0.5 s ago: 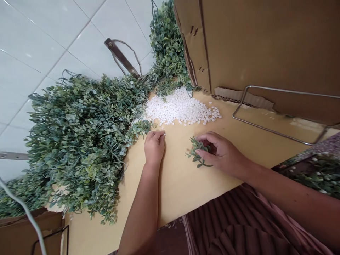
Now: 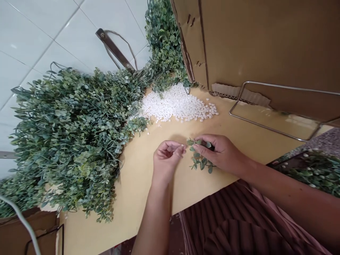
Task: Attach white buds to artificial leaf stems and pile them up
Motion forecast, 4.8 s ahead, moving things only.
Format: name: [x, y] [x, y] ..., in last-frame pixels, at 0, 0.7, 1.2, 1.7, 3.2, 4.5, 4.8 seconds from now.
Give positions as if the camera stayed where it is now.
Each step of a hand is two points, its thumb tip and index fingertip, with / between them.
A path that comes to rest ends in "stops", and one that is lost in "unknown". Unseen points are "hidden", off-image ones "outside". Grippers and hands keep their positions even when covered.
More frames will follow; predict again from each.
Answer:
green artificial leaf sprig: [201, 155] [203, 162] [203, 163] [204, 165] [205, 165] [206, 153] [209, 157]
small white bud: [184, 147] [184, 145] [187, 147] [189, 148] [191, 148] [195, 136] [192, 146]
left hand: [186, 146]/[180, 146] [185, 147]/[183, 143] [189, 147]/[185, 144] [193, 150]/[188, 144] [193, 148]/[188, 145] [207, 154]/[200, 155] [198, 150]/[194, 154]
right hand: [193, 146]/[193, 151] [193, 148]/[203, 158] [194, 148]/[194, 151] [196, 151]/[198, 157] [199, 150]/[201, 156] [199, 143]/[199, 142] [217, 131]/[221, 160]

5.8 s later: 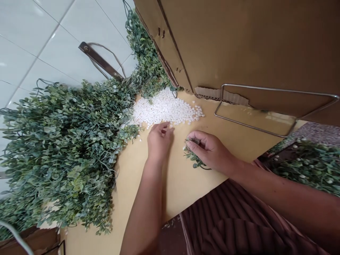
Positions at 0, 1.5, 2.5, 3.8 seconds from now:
green artificial leaf sprig: [195, 154] [194, 165] [193, 157] [191, 158]
small white bud: [184, 148] [181, 157] [186, 141] [186, 139]
left hand: [170, 130]/[169, 125] [179, 147]/[176, 144] [183, 149]/[180, 146] [182, 150]/[177, 148]
right hand: [186, 144]/[187, 146] [186, 149]/[180, 139] [190, 151]/[195, 155] [185, 151]/[189, 156]

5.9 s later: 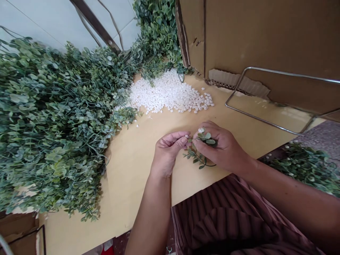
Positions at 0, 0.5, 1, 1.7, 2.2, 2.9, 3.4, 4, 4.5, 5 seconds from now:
green artificial leaf sprig: [201, 150] [202, 150] [201, 148] [202, 137] [193, 140] [196, 149] [195, 143] [195, 148] [193, 153] [194, 153]
small white bud: [201, 130] [202, 131] [201, 130] [208, 121] [186, 128] [182, 145] [178, 138] hidden hidden hidden
small white bud: [187, 137] [188, 136] [189, 137] [194, 127] [180, 145] [179, 163] [175, 148] [177, 153] [177, 159] [177, 159]
left hand: [191, 138]/[188, 134] [191, 139]/[189, 134] [194, 138]/[189, 135] [193, 142]/[187, 132] [186, 140]/[185, 135] [189, 141]/[196, 133] [172, 113]/[174, 110] [194, 132]/[182, 132] [193, 140]/[188, 136] [192, 139]/[186, 135]
right hand: [195, 139]/[202, 149] [195, 139]/[203, 148] [194, 138]/[198, 147] [197, 130]/[203, 137] [197, 124]/[198, 128] [190, 138]/[188, 140] [195, 130]/[198, 139] [195, 132]/[200, 141] [191, 138]/[193, 145] [191, 138]/[194, 146]

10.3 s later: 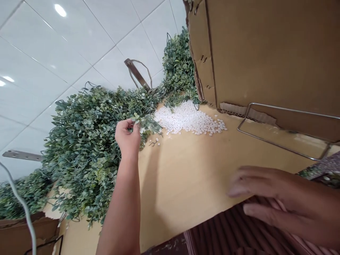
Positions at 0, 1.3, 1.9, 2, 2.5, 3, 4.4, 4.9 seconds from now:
green artificial leaf sprig: [144, 125] [210, 152] [209, 153] [209, 153] [206, 156] [207, 166] stops
small curled green leaf sprig: [155, 128] [179, 135] hidden hidden hidden [160, 145] stops
small white bud: hidden hidden hidden hidden [173, 142] [196, 149] [193, 152] [193, 152]
left hand: [138, 124]/[137, 123] [175, 138]/[178, 138] [154, 144]/[157, 139] [157, 143]/[159, 140] [177, 143]/[174, 142] [199, 151]/[196, 148] [198, 154]/[194, 151] [198, 153]/[194, 150]
right hand: [243, 207]/[230, 196] [203, 139]/[208, 145] [202, 143]/[203, 148] [201, 143]/[203, 147] [201, 144]/[208, 151] [199, 152]/[209, 159] [200, 156]/[206, 163] [200, 154]/[207, 161]

